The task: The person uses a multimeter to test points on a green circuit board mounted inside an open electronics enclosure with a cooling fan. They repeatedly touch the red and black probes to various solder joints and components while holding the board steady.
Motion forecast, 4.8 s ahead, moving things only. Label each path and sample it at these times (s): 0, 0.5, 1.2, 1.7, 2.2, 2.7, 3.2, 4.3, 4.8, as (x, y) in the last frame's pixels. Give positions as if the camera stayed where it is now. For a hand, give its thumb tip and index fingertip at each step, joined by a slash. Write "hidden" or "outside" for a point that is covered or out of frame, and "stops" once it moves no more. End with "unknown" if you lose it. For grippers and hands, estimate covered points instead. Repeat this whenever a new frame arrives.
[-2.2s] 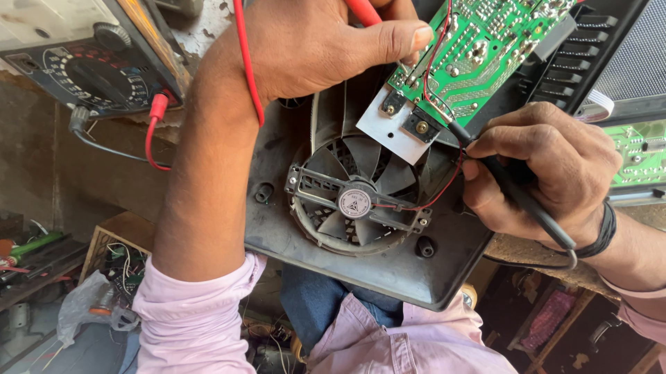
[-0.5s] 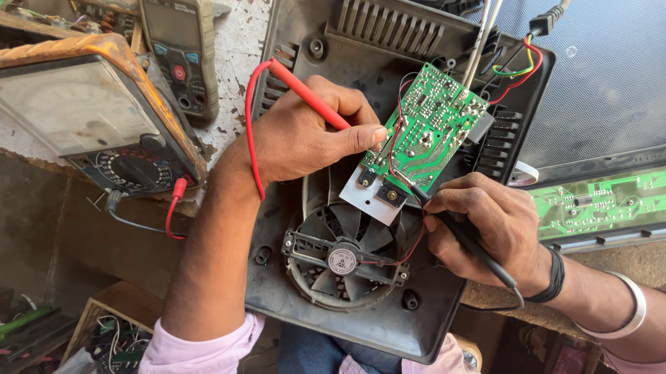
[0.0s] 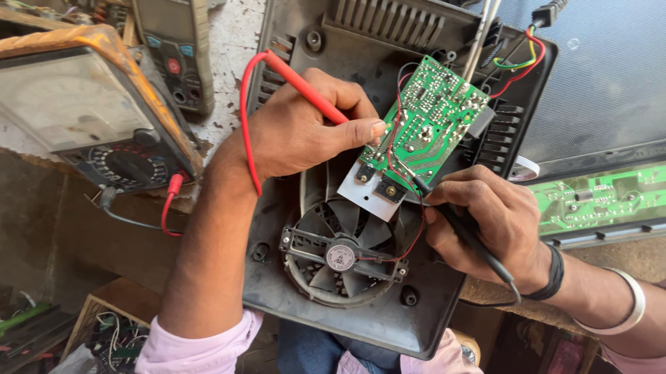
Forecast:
red multimeter probe: (312, 96) (312, 93) (314, 96) (315, 96) (317, 97) (316, 95) (315, 95) (316, 95) (321, 52)
black multimeter probe: (461, 228) (461, 230) (459, 230) (460, 232) (461, 230) (459, 234) (455, 227) (458, 230) (478, 191)
green circuit board with heat sink: (429, 127) (427, 126) (429, 128) (425, 129) (428, 130) (427, 130) (422, 131) (423, 130) (405, 119)
left hand: (383, 134)/(371, 135) (383, 132)/(371, 133) (384, 134)/(372, 136) (385, 138)/(367, 139) (386, 137)/(364, 142) (387, 138)/(366, 140) (383, 137)/(364, 141) (386, 137)/(365, 140) (384, 87)/(367, 104)
right hand: (433, 207)/(438, 193) (431, 209)/(439, 197) (429, 208)/(439, 200) (428, 208)/(437, 198) (432, 210)/(439, 198) (427, 215)/(436, 203) (427, 205)/(437, 195) (428, 210)/(437, 198) (450, 183)/(457, 158)

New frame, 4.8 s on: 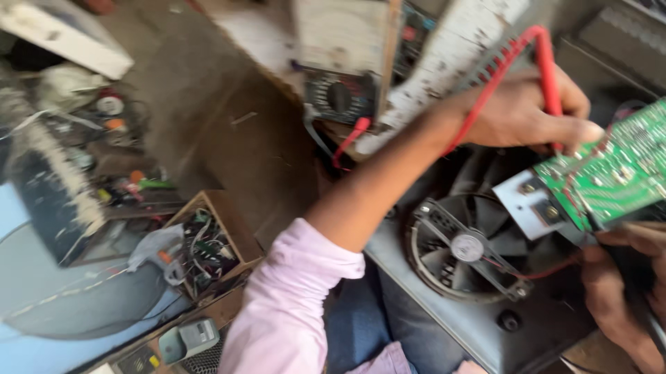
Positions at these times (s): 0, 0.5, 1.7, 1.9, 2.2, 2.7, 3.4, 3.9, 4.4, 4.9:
red multimeter probe: (551, 91) (542, 85) (542, 85) (537, 84) (521, 83) (520, 88) (520, 87) (521, 83) (521, 82) (524, 74)
black multimeter probe: (626, 276) (597, 277) (614, 268) (608, 266) (589, 273) (580, 274) (579, 270) (581, 272) (583, 269) (579, 262)
green circuit board with heat sink: (604, 175) (594, 162) (596, 163) (595, 162) (578, 164) (582, 167) (583, 166) (584, 165) stops
left hand: (606, 140)/(562, 150) (575, 141)/(546, 142) (570, 149)/(576, 136) (566, 147)/(573, 132) (552, 147)/(561, 132) (549, 150)/(553, 135) (551, 149)/(554, 136) (561, 137)/(528, 135) (559, 137)/(526, 136) (565, 136)/(534, 135)
right hand: (596, 256)/(614, 237) (563, 249)/(580, 227) (576, 238)/(595, 219) (576, 240)/(584, 209) (551, 235)/(565, 207) (547, 236)/(561, 213) (545, 233)/(556, 211) (547, 233)/(557, 212) (548, 230)/(561, 209) (546, 227)/(560, 207)

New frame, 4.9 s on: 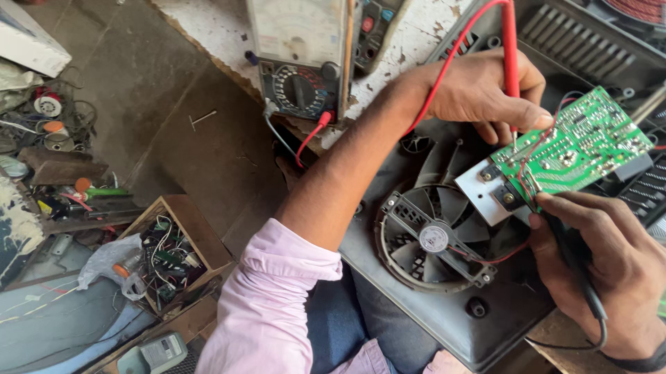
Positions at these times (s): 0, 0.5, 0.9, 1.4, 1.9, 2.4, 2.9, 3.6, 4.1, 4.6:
red multimeter probe: (511, 64) (513, 61) (512, 61) (512, 59) (504, 70) (507, 74) (505, 75) stops
left hand: (553, 127)/(520, 127) (552, 125)/(520, 124) (552, 126)/(518, 124) (548, 128)/(519, 124) (541, 130)/(511, 128) stops

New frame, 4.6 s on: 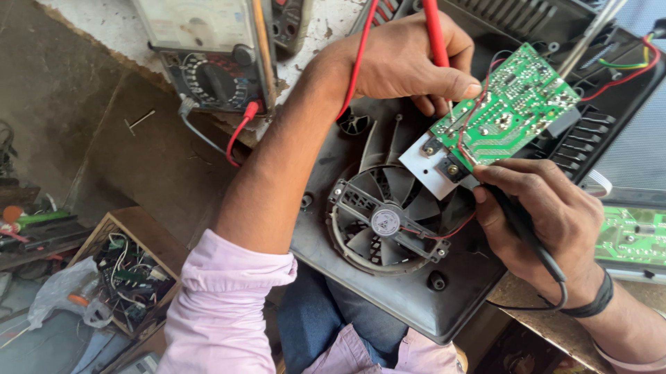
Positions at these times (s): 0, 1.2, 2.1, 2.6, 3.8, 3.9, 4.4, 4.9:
left hand: (480, 94)/(456, 95) (481, 96)/(454, 95) (484, 97)/(479, 89) (486, 97)/(493, 79) (475, 49)/(465, 120) (472, 50)/(458, 121) (465, 51)/(452, 112) (477, 39)/(452, 107)

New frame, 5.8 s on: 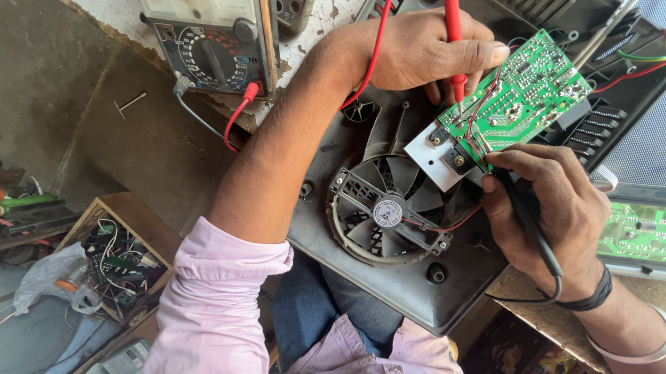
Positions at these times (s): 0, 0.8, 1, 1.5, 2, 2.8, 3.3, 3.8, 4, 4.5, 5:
red multimeter probe: (455, 36) (452, 39) (452, 40) (452, 40) (453, 38) (452, 43) (456, 47) (455, 65) (455, 67) (456, 77) (451, 82)
black multimeter probe: (521, 214) (525, 215) (524, 215) (527, 215) (533, 225) (517, 218) (537, 234) (543, 250) (541, 250) (537, 251) (522, 238)
green circuit board with heat sink: (510, 99) (508, 100) (508, 99) (508, 100) (510, 101) (507, 102) (516, 103) (512, 112) (510, 113) (508, 116) (502, 112)
left hand: (508, 52)/(471, 87) (504, 57)/(468, 87) (504, 58)/(466, 89) (502, 59)/(467, 87) (504, 59)/(471, 87) (499, 61)/(467, 87) (498, 63)/(472, 92) (494, 73)/(469, 95) (493, 72)/(468, 94) (492, 77)/(468, 95) (486, 73)/(466, 96)
right hand: (489, 178)/(502, 156) (486, 180)/(494, 162) (486, 180)/(492, 162) (486, 180)/(494, 162) (492, 185)/(496, 172) (472, 191)/(471, 170) (504, 183)/(517, 168) (480, 208)/(501, 206) (477, 209)/(496, 205) (472, 211)/(491, 207) (467, 210)/(478, 194)

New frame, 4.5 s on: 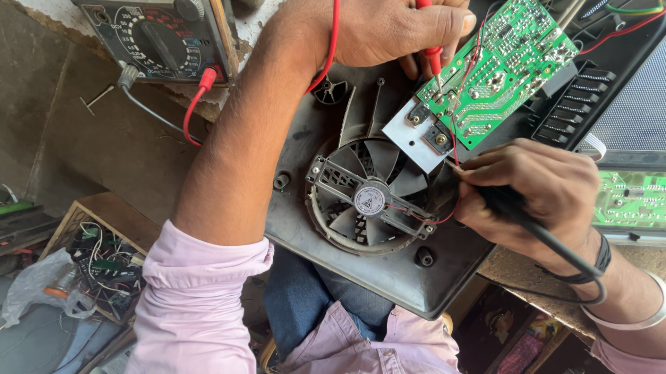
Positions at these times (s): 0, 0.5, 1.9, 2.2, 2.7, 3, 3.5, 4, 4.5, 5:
red multimeter probe: (429, 29) (424, 37) (427, 36) (427, 37) (426, 36) (422, 10) (423, 0) stops
black multimeter probe: (529, 223) (512, 211) (488, 200) (488, 202) (527, 208) (564, 205) (535, 215) (529, 171) (524, 139) (548, 101)
green circuit board with heat sink: (492, 72) (486, 68) (486, 69) (486, 69) (486, 68) (500, 69) (505, 65) stops
right hand: (458, 184)/(477, 178) (451, 183)/(463, 165) (451, 184)/(449, 165) (454, 184)/(449, 169) (484, 181)/(496, 170) (558, 175)/(593, 145) (500, 164)/(549, 168) (509, 162)/(537, 144) (515, 162)/(537, 144) (526, 154)/(534, 120)

